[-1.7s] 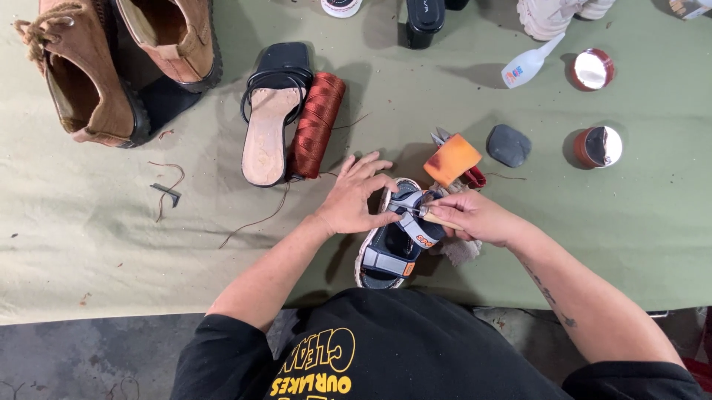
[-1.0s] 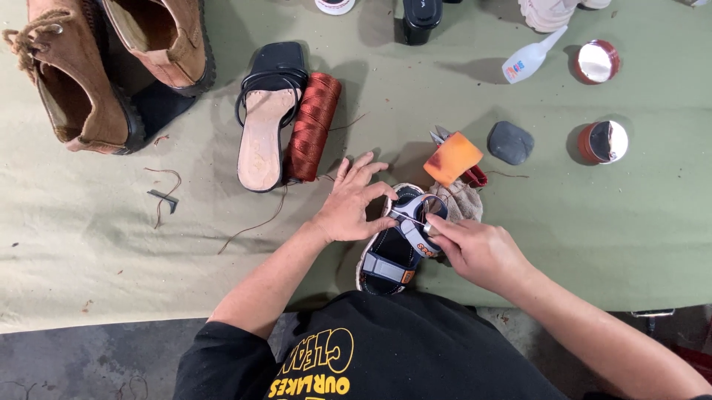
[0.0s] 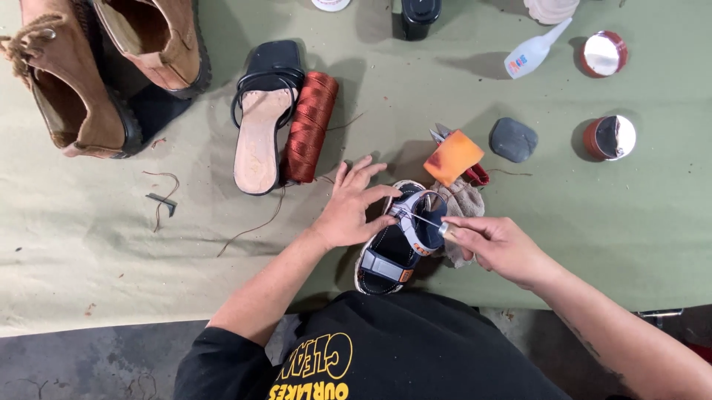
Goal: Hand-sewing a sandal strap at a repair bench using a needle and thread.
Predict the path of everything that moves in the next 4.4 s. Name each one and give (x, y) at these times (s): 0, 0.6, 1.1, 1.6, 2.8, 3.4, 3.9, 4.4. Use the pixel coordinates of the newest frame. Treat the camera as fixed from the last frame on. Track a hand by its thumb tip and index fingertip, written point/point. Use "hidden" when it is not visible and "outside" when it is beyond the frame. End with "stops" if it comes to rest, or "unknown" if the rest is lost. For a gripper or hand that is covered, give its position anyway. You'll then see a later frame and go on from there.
wooden-handled sewing awl: (447, 230) (451, 230) (449, 228) (452, 230) (496, 199) (513, 202) stops
length of brown sewing thread: (432, 194) (429, 188) (414, 190) (410, 199) (398, 204) (400, 199) (395, 192) (399, 180)
left hand: (396, 222)/(396, 194) (397, 220)/(399, 198) (396, 200)/(397, 201) (399, 211)/(400, 212) (395, 202)/(392, 203) (390, 200)/(396, 195) (403, 200)/(403, 190) (398, 183)/(387, 170)
right hand: (458, 231)/(444, 220) (460, 229)/(447, 215) (457, 230)/(447, 214) (460, 233)/(450, 219) (476, 207)/(486, 184) (402, 196)/(402, 196) (402, 191)/(399, 188) (403, 195)/(401, 184)

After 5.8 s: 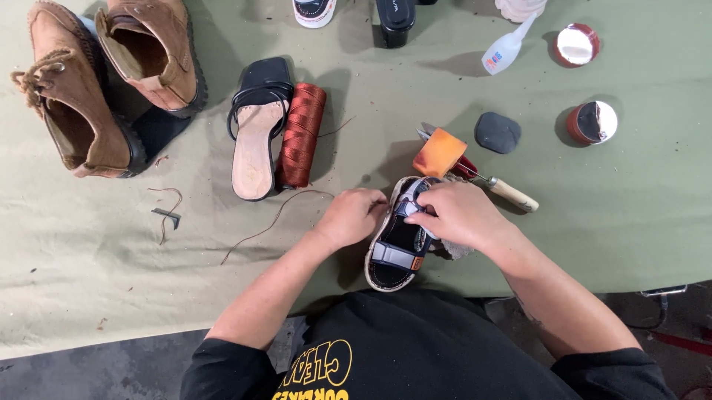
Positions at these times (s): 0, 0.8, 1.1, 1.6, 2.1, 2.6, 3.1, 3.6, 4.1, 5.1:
small navy sandal with grey straps: (400, 234) (400, 233) (398, 234) (398, 233) (400, 235) (403, 234) (409, 221) stops
wooden-handled sewing awl: (505, 191) (505, 191) (505, 191) (505, 191) (505, 191) (505, 191) (487, 181) (479, 239) (442, 210) (435, 218)
length of brown sewing thread: (308, 192) (343, 149) (342, 150) (346, 152) (347, 154) (353, 160) stops
left hand: (382, 206)/(386, 203) (377, 197)/(384, 183) (383, 204)/(389, 193) (383, 200)/(383, 200) (375, 200)/(374, 205) (372, 191)/(373, 182) (424, 249)/(419, 222) (428, 281)/(416, 222) stops
right hand: (413, 221)/(432, 218) (409, 216)/(419, 212) (409, 204)/(417, 208) (408, 187)/(415, 187) (414, 192)/(419, 195) (490, 259)/(491, 259) (482, 191)/(485, 172) (487, 198)/(454, 180) (441, 218)/(426, 193) (444, 229)/(431, 219)

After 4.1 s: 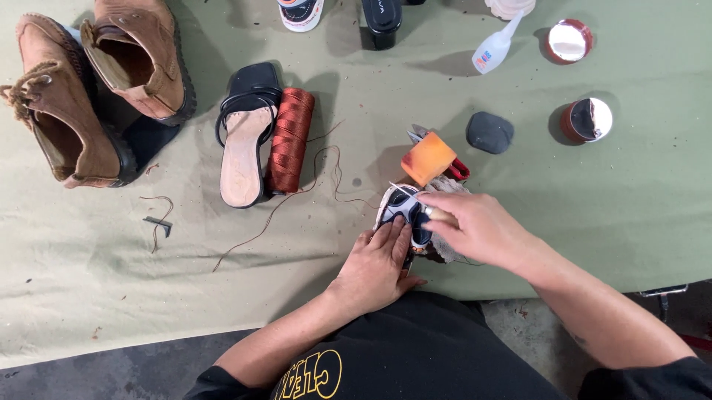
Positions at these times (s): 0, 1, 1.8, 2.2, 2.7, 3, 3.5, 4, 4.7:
small navy sandal with grey straps: (400, 222) (399, 225) (399, 225) (398, 234) (393, 239) (390, 237) (390, 238) (382, 241) (381, 245)
wooden-handled sewing awl: (434, 213) (428, 221) (427, 221) (424, 221) (420, 211) (412, 210) (421, 213) (410, 214) (406, 219)
length of brown sewing thread: (338, 170) (338, 170) (338, 170) (338, 170) (338, 170) (338, 170) (338, 170) (338, 170) (347, 194)
left hand: (422, 287)/(407, 226) (417, 284)/(407, 226) (419, 284)/(407, 227) (397, 253)/(403, 224) (389, 228)/(398, 186) (390, 229)/(399, 188) (388, 232)/(393, 188) (363, 207)/(364, 207) (350, 193)/(353, 197)
right hand: (432, 221)/(417, 196) (436, 232)/(424, 223) (434, 234)/(425, 224) (435, 235)/(426, 225) (437, 224)/(435, 223) (429, 221)/(421, 217) (423, 222)/(418, 202) (412, 219)/(399, 209) (409, 227)/(397, 211)

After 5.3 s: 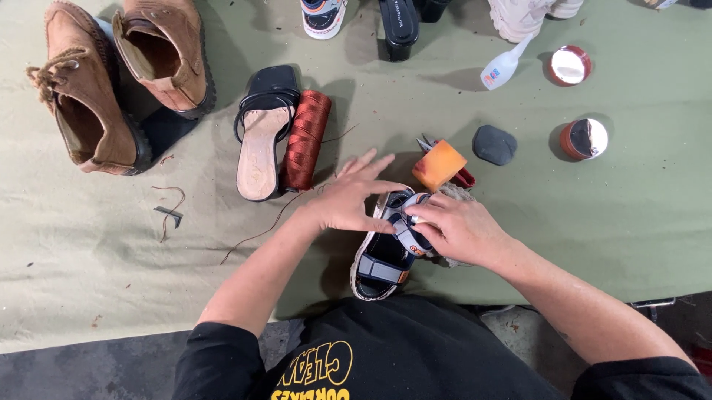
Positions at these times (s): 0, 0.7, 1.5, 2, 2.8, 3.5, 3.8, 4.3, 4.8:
wooden-handled sewing awl: (416, 219) (416, 224) (413, 207) (413, 207) (418, 208) (421, 211) (427, 220) (449, 231) (446, 218)
length of brown sewing thread: (334, 178) (318, 191) (370, 203) (373, 195) (354, 205) (323, 190) (323, 190) (428, 206) (419, 186)
left hand: (394, 231)/(402, 186) (390, 242)/(398, 192) (366, 208)/(370, 204) (370, 196)/(366, 195) (346, 218)/(339, 217) (402, 227)/(402, 186) (399, 228)/(400, 187) (395, 228)/(400, 188) (390, 225)/(394, 188)
right hand: (416, 227)/(405, 210) (414, 231)/(405, 217) (417, 217)/(415, 199) (418, 219)/(415, 200) (418, 215)/(416, 202) (418, 219)/(417, 206) (423, 223)/(424, 214) (447, 229)/(446, 226) (447, 224)/(444, 208)

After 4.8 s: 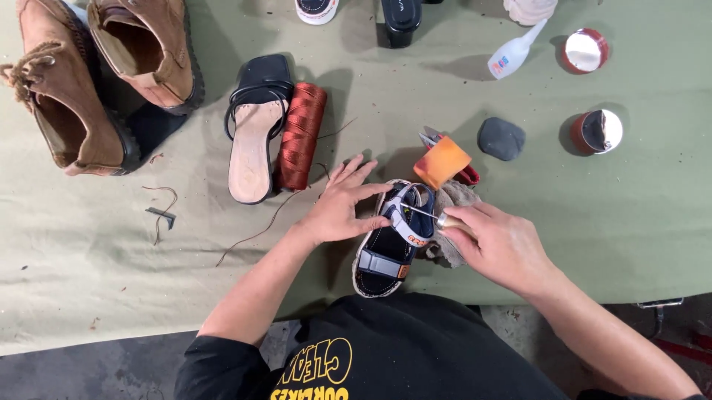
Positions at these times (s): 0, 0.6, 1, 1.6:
wooden-handled sewing awl: (446, 221) (437, 220) (422, 217) (424, 218)
length of brown sewing thread: (418, 189) (395, 193) stops
left hand: (388, 227)/(392, 188) (374, 207)/(374, 205) stops
right hand: (447, 227)/(444, 211) (440, 227)/(430, 213) (425, 228)/(417, 211) (424, 228)/(420, 210)

